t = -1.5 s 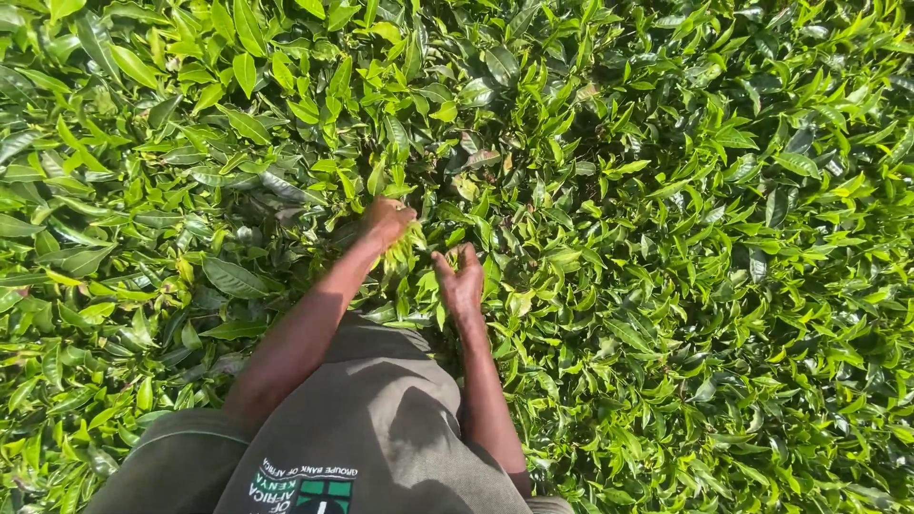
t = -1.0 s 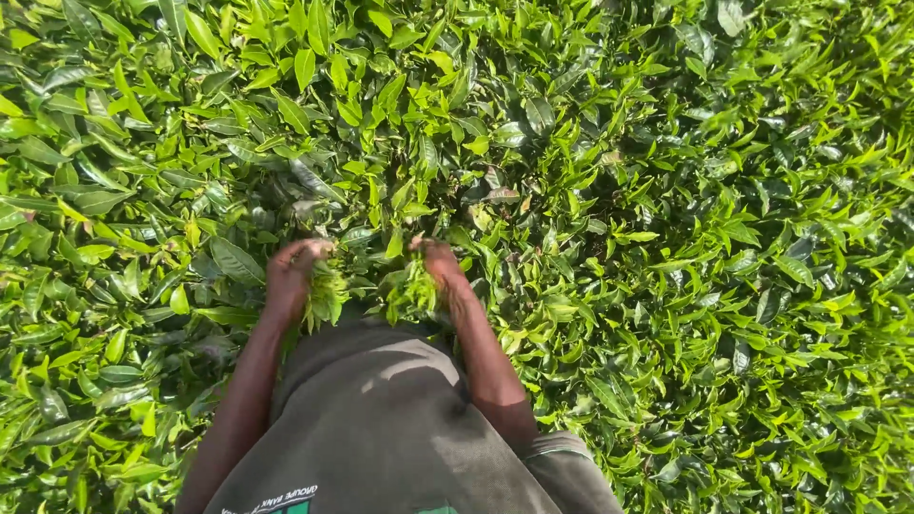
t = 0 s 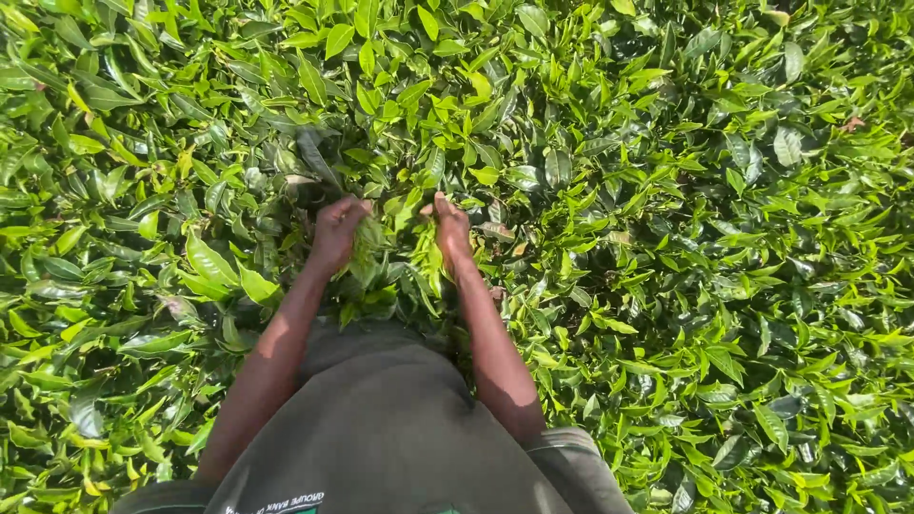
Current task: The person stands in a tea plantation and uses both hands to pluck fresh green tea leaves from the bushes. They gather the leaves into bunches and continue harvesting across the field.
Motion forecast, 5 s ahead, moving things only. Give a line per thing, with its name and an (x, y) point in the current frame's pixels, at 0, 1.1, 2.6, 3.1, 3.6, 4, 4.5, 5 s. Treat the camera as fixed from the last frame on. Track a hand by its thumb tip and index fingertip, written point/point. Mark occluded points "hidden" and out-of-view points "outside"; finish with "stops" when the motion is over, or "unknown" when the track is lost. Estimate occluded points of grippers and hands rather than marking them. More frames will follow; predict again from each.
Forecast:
bunch of plucked tea leaves: (366, 250) (351, 202) (354, 192) (350, 194) (351, 194) (348, 192) (352, 200) (348, 189)
bunch of plucked tea leaves: (430, 254) (424, 231) (432, 146) (445, 131) (431, 172) (393, 179) (397, 146) (388, 156)
left hand: (365, 203)/(371, 209) (351, 158)/(364, 162) (351, 154)/(362, 155) (349, 156)/(361, 155) (351, 159)/(361, 157) (349, 164)/(360, 163) (348, 166)/(359, 166) (345, 151)/(355, 154)
right hand: (432, 188)/(441, 202) (420, 187)/(419, 184) (457, 108)/(450, 119) (469, 84)/(461, 94) (418, 120)/(415, 124) (426, 136)/(417, 145) (422, 95)/(411, 114) (407, 120)/(403, 125)

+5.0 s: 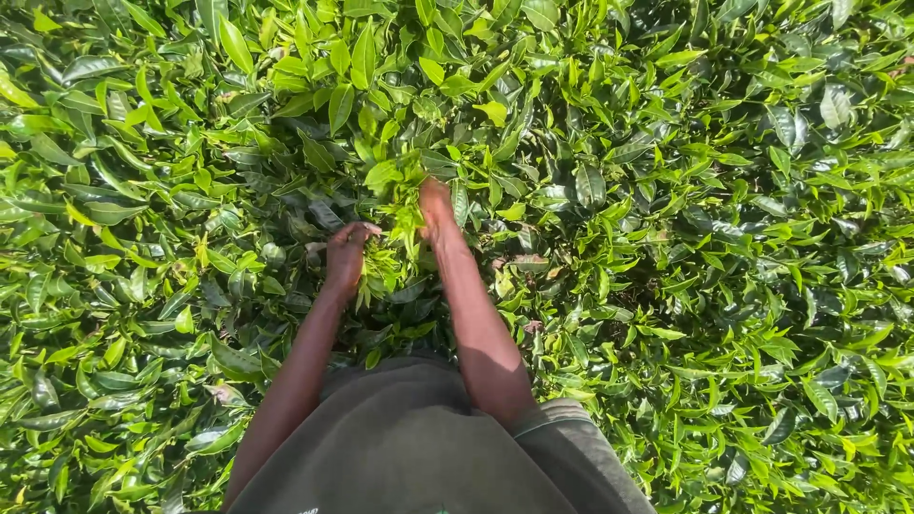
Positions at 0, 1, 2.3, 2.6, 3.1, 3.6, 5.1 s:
bunch of plucked tea leaves: (378, 270) (389, 231) (373, 221) (367, 239) (361, 240) (359, 242) (355, 245)
bunch of plucked tea leaves: (410, 221) (418, 226) (401, 167) (406, 178) (446, 154) (463, 163) (446, 55)
left hand: (367, 231)/(378, 231) (373, 182)/(378, 183) (361, 168)/(369, 171) (348, 194)/(359, 189) (350, 192)/(361, 188) (346, 198)/(357, 193) (347, 204)/(356, 201)
right hand: (424, 182)/(419, 184) (426, 156)/(428, 176) (402, 117)/(401, 136) (422, 116)/(414, 129) (470, 96)/(459, 114) (450, 117)/(442, 126) outside/(453, 7)

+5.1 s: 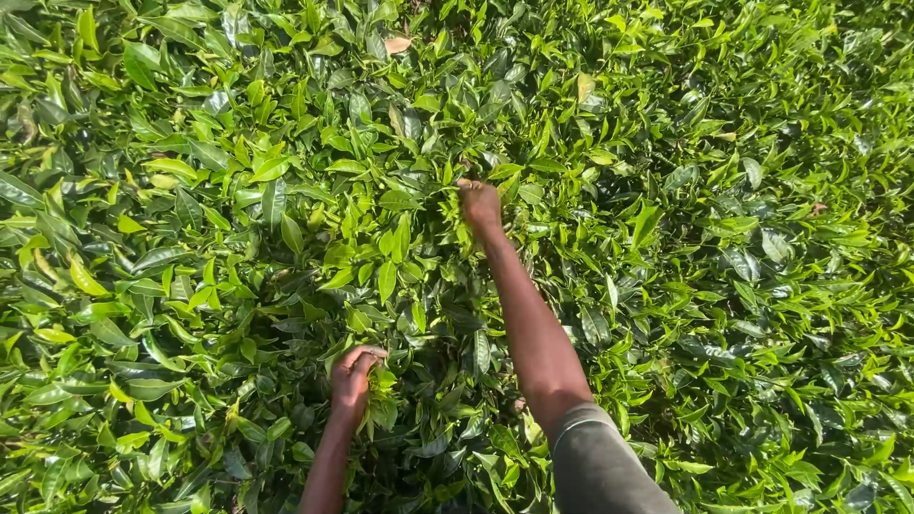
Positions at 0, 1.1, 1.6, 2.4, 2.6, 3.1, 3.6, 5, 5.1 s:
bunch of plucked tea leaves: (380, 395) (380, 398) (380, 359) (369, 341) (377, 327) (362, 301) (347, 366) (283, 420) (243, 362)
bunch of plucked tea leaves: (457, 226) (494, 238) (523, 277) (407, 311) (438, 315) (426, 350) (378, 304) (479, 378) (491, 413)
left hand: (373, 355)/(382, 353) (374, 358)/(390, 361) (373, 307)/(372, 297) (347, 299)/(359, 300) (353, 279)/(361, 271) (349, 264)/(350, 260) (310, 318)/(329, 327) (249, 368)/(261, 356) (196, 332)/(222, 325)
right hand: (468, 178)/(462, 193) (480, 203)/(472, 178) (533, 239)/(503, 211) (402, 261)/(408, 272) (452, 288)/(450, 297) (414, 306)/(407, 303) (373, 242)/(376, 260) (394, 298)/(399, 279) (455, 365)/(442, 329)

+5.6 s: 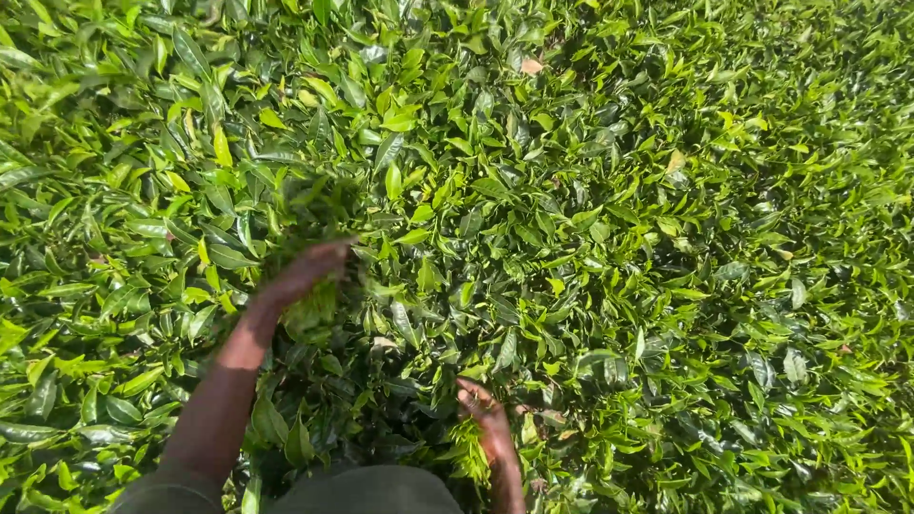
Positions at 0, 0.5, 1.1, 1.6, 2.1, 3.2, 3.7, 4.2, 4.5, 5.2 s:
bunch of plucked tea leaves: (314, 304) (347, 248) (303, 235) (280, 231) (337, 276) (405, 390) (423, 512) outside outside outside
bunch of plucked tea leaves: (470, 448) (474, 466) (466, 468) (460, 473) (456, 490) outside (543, 511) (611, 484) (591, 454) (593, 424)
left hand: (338, 253)/(358, 241) (348, 216)/(352, 208) (318, 202)/(303, 212) (304, 193)/(296, 192) (370, 244)/(374, 223) (447, 368)/(442, 374) (467, 476)/(463, 467) (438, 498)/(430, 487) (409, 498)/(404, 488) outside/(374, 505)
right hand: (463, 399)/(458, 385) (469, 415)/(468, 401) (464, 416)/(463, 404) (459, 421)/(460, 410) (455, 444)/(458, 430) outside/(556, 510) (548, 482)/(546, 480) (656, 468)/(631, 463) (609, 430)/(609, 441) (620, 404)/(613, 396)

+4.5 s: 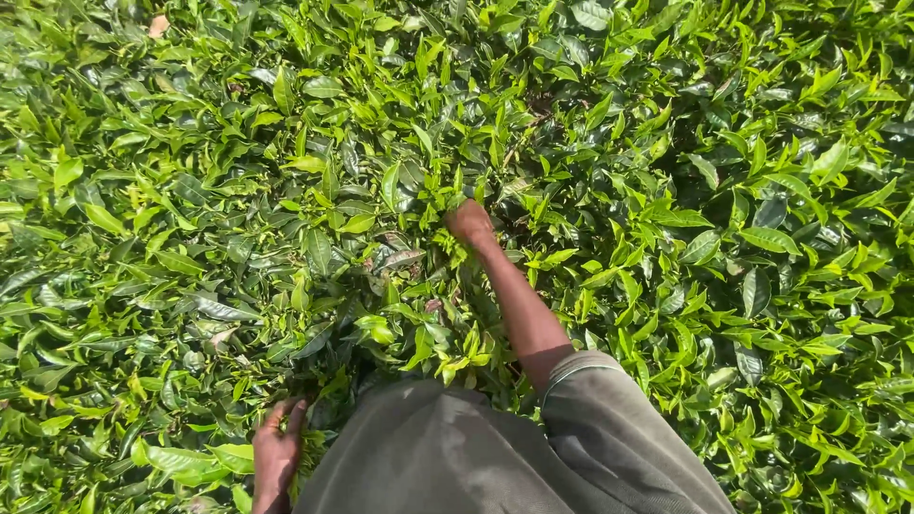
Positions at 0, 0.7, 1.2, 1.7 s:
bunch of plucked tea leaves: (307, 454) (305, 467) (296, 480) hidden
bunch of plucked tea leaves: (451, 246) (428, 223) (430, 255) (493, 259)
left hand: (305, 403)/(308, 400) (289, 429)/(293, 430) (280, 427)/(284, 429) (291, 445)/(291, 445)
right hand: (449, 215)/(452, 222) (423, 187)/(424, 187) (421, 225)/(429, 206) (521, 219)/(519, 220)

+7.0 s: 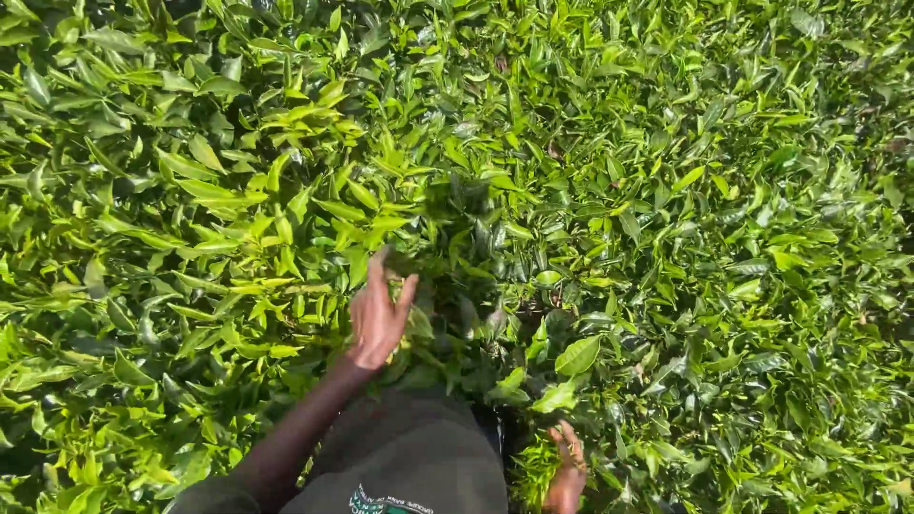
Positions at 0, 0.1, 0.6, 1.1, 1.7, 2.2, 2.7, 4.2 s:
bunch of plucked tea leaves: (404, 331) (359, 303) (358, 257) (335, 281) (169, 281) (244, 263) (212, 273) (335, 269)
bunch of plucked tea leaves: (536, 468) (519, 457) (506, 467) (499, 476) (415, 352) (368, 284) (351, 265) (363, 273)
left hand: (415, 282)/(388, 250) (353, 238)/(338, 222) (386, 223)/(371, 225) (359, 230)/(372, 245) (183, 224)/(179, 206) (270, 223)/(268, 236) (247, 221)/(258, 202) (375, 245)/(377, 244)
right hand: (559, 435)/(560, 424) (536, 422)/(537, 412) (522, 431)/(527, 421) (519, 441)/(526, 430) (418, 302)/(422, 292) (361, 230)/(360, 241) (340, 218)/(342, 225) (393, 240)/(389, 242)

